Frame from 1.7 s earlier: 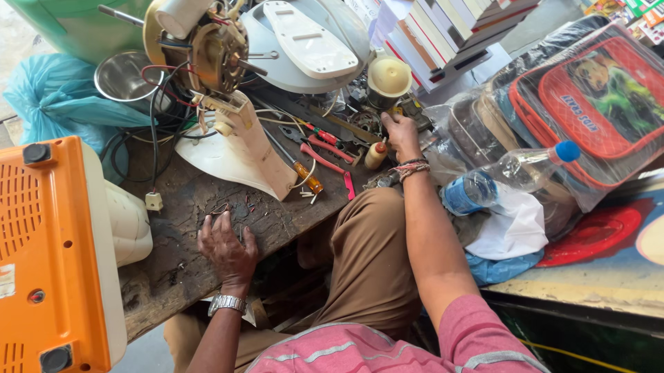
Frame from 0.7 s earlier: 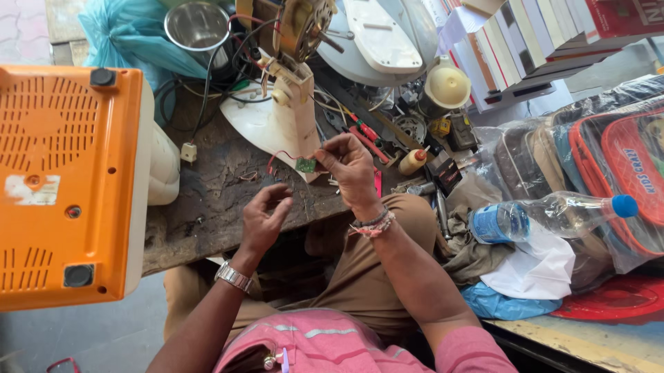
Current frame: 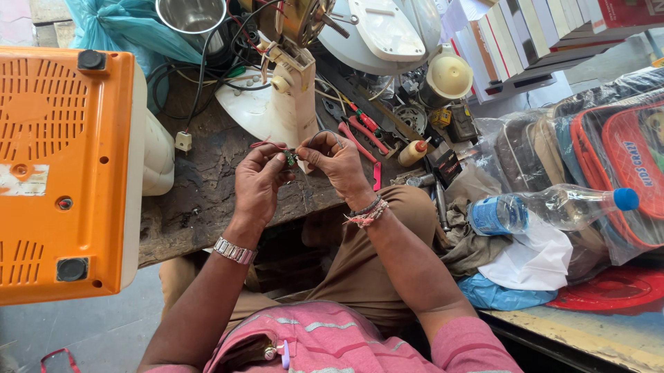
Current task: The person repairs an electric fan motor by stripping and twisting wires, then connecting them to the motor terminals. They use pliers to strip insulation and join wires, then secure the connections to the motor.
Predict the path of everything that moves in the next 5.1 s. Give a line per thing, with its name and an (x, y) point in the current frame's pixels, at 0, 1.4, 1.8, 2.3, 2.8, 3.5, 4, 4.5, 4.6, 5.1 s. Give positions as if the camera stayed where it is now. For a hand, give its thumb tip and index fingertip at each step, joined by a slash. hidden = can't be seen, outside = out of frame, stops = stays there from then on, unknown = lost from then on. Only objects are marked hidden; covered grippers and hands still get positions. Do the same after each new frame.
small green circuit board with red wire: (290, 157) (275, 153) (269, 154) (266, 153) (275, 164) (274, 159) (264, 150) (257, 146) stops
red-handled pliers: (355, 131) (355, 131) (355, 131) (355, 131) (354, 128) (353, 125) (347, 120) (351, 166) (350, 148) (352, 156)
short dark blue wire: (303, 151) (306, 141) (302, 138) (302, 135) (310, 146) (304, 129) (297, 123) (294, 131) stops
left hand: (279, 155)/(284, 147) (283, 160)/(273, 144) (280, 159)/(268, 143) (277, 160)/(264, 144) (274, 170)/(277, 161) (278, 167)/(274, 153) (270, 159)/(262, 142) (264, 152)/(254, 138) stops
right hand: (304, 151)/(305, 147) (326, 131)/(324, 126) (336, 124)/(332, 125) (345, 119)/(340, 118) (350, 120)/(346, 118) (368, 142)/(373, 135) (352, 140)/(361, 136) (355, 184)/(343, 176) (357, 168)/(346, 157) (345, 182)/(338, 182)

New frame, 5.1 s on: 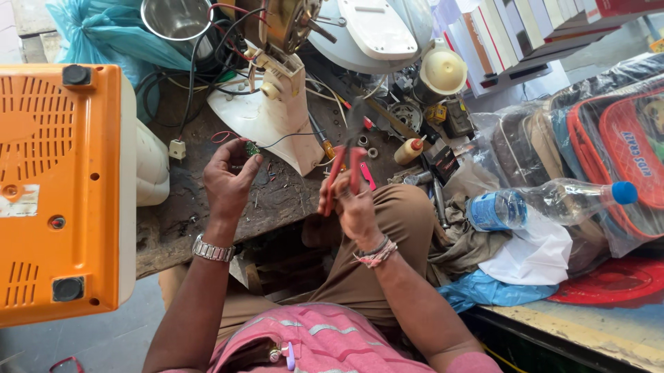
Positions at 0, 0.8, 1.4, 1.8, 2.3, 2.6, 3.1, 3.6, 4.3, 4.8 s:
small green circuit board with red wire: (252, 149) (254, 154) (263, 163) (265, 166) (245, 161) (241, 156) (272, 168) (249, 154) (216, 140) (216, 140)
red-handled pliers: (347, 161) (286, 192) (286, 191) (291, 185) (292, 189) (287, 189) (287, 197) (287, 197) (285, 188) (280, 184)
short dark blue wire: (285, 136) (290, 132) (298, 149) (299, 144) (289, 148) (287, 157) (282, 173) (278, 175) (253, 179) (247, 158)
left hand: (259, 155)/(249, 140) (260, 159)/(247, 146) (269, 170)/(258, 156) (273, 172)/(261, 157) (252, 166)/(241, 156) (246, 162)/(235, 151) (275, 176)/(268, 161) (253, 159)/(243, 149) (251, 178)/(253, 174) (243, 157)/(244, 159)
right hand: (341, 185)/(334, 185) (299, 210)/(285, 208) (298, 211)/(288, 209) (296, 207)/(293, 210) (292, 212)/(293, 213) (295, 216)/(297, 197) (282, 174)/(281, 164) (280, 173)/(290, 170) (293, 223)/(298, 193) (283, 198)/(291, 197)

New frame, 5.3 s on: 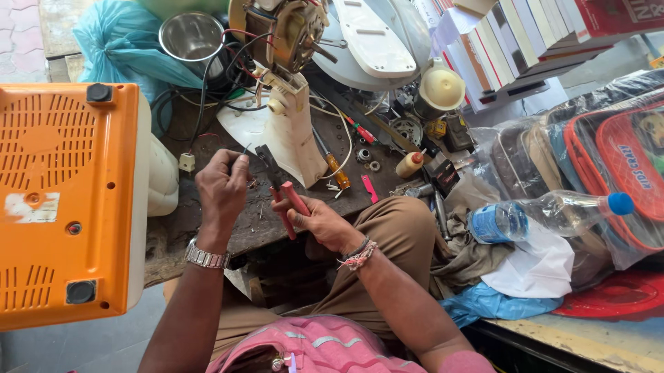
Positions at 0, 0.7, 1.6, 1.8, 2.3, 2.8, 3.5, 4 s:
red-handled pliers: (281, 189) (279, 182) (286, 192) (282, 200) (280, 209) stops
short dark blue wire: (246, 148) (257, 162) (249, 162) (256, 145) (275, 156) (272, 155) (247, 115) (237, 22)
left hand: (242, 155)/(244, 163) (260, 165)/(256, 163) (241, 165)/(248, 168) (251, 157)/(260, 155) (267, 161)/(275, 157) (276, 162)/(266, 158) (240, 119)/(240, 120) (219, 31)/(226, 33)
right hand: (287, 215)/(273, 209) (278, 210)/(281, 199) (284, 214)/(285, 213) (294, 217)/(293, 199) (287, 175)/(289, 158) (275, 155)/(280, 146) (302, 82)/(304, 70) (254, 22)/(253, 8)

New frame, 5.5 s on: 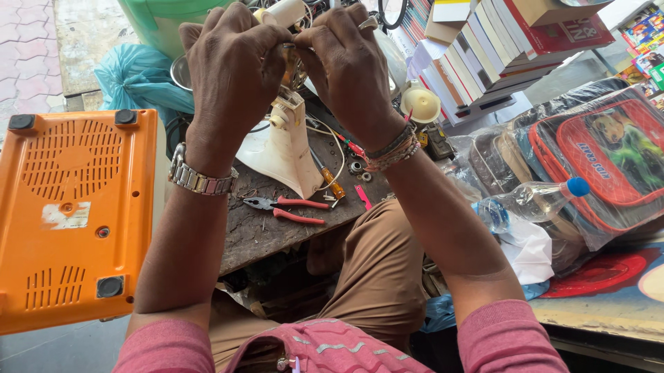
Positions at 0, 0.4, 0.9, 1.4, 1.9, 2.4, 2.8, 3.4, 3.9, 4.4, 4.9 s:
short dark blue wire: (290, 42) (291, 44) (299, 42) (297, 46) (296, 42) (296, 48) (297, 52) (295, 52) (296, 51) (288, 57) (298, 66)
left hand: (280, 50)/(281, 39) (283, 54)/(283, 45) (285, 57)/(288, 49) (290, 56)/(284, 51) (289, 55)/(290, 47) (286, 57)/(289, 48) (291, 57)/(291, 48) (292, 59)/(292, 49) (296, 62)/(295, 53) (288, 75)/(282, 63) (289, 79)/(292, 68)
right hand: (300, 50)/(302, 41) (300, 51)/(299, 43) (320, 46)/(321, 27) (305, 61)/(307, 40) (307, 39)/(304, 61) (299, 52)/(304, 48) (305, 65)/(319, 52) (310, 59)/(307, 45) (313, 66)/(314, 54) (293, 83)/(306, 51) (304, 62)/(298, 90)

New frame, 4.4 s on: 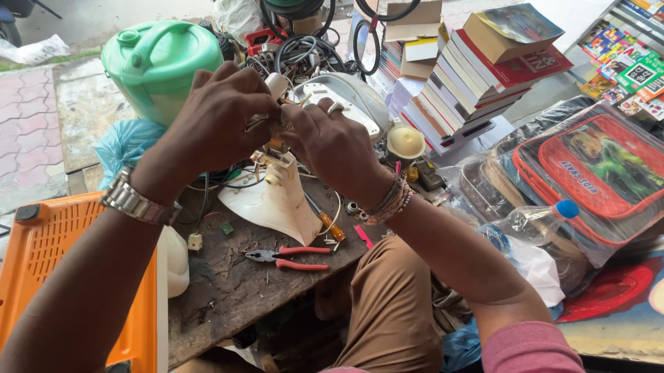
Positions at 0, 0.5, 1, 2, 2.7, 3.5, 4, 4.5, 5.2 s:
short dark blue wire: (278, 117) (288, 124) (285, 123) (272, 118) (258, 136) (265, 149) (263, 136) (260, 137) (263, 145)
left hand: (280, 132)/(273, 123) (281, 137)/(282, 127) (281, 131)/(281, 123) (264, 119)/(259, 117) (247, 142)/(249, 135) (259, 160)/(259, 151) (253, 156)/(251, 151) (253, 153)/(250, 146) (256, 152)/(255, 148)
right hand: (284, 140)/(293, 111) (293, 119)/(291, 142) (291, 124)/(295, 135) (293, 122)/(292, 125) (279, 181)/(281, 160) (271, 178)/(265, 174) (288, 166)/(285, 160) (279, 169)/(279, 160) (275, 171)/(271, 155)

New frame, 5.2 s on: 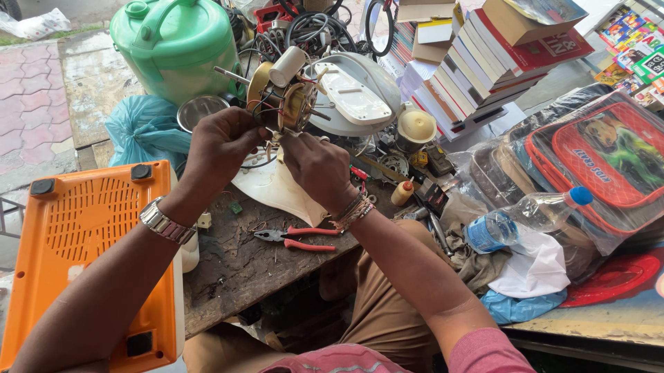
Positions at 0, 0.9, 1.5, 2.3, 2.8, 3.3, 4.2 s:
short dark blue wire: (272, 124) (281, 131) (281, 132) (282, 137) (284, 136) (285, 137) (283, 131)
left hand: (264, 131)/(263, 127) (279, 139)/(276, 134) (281, 144)/(270, 132) (279, 143)/(283, 134) stops
right hand: (283, 151)/(280, 135) (291, 147)/(292, 141) (294, 144)/(294, 137) (289, 145)/(288, 136) (287, 146)/(297, 141) (289, 143)/(287, 141) (287, 154)/(302, 145)

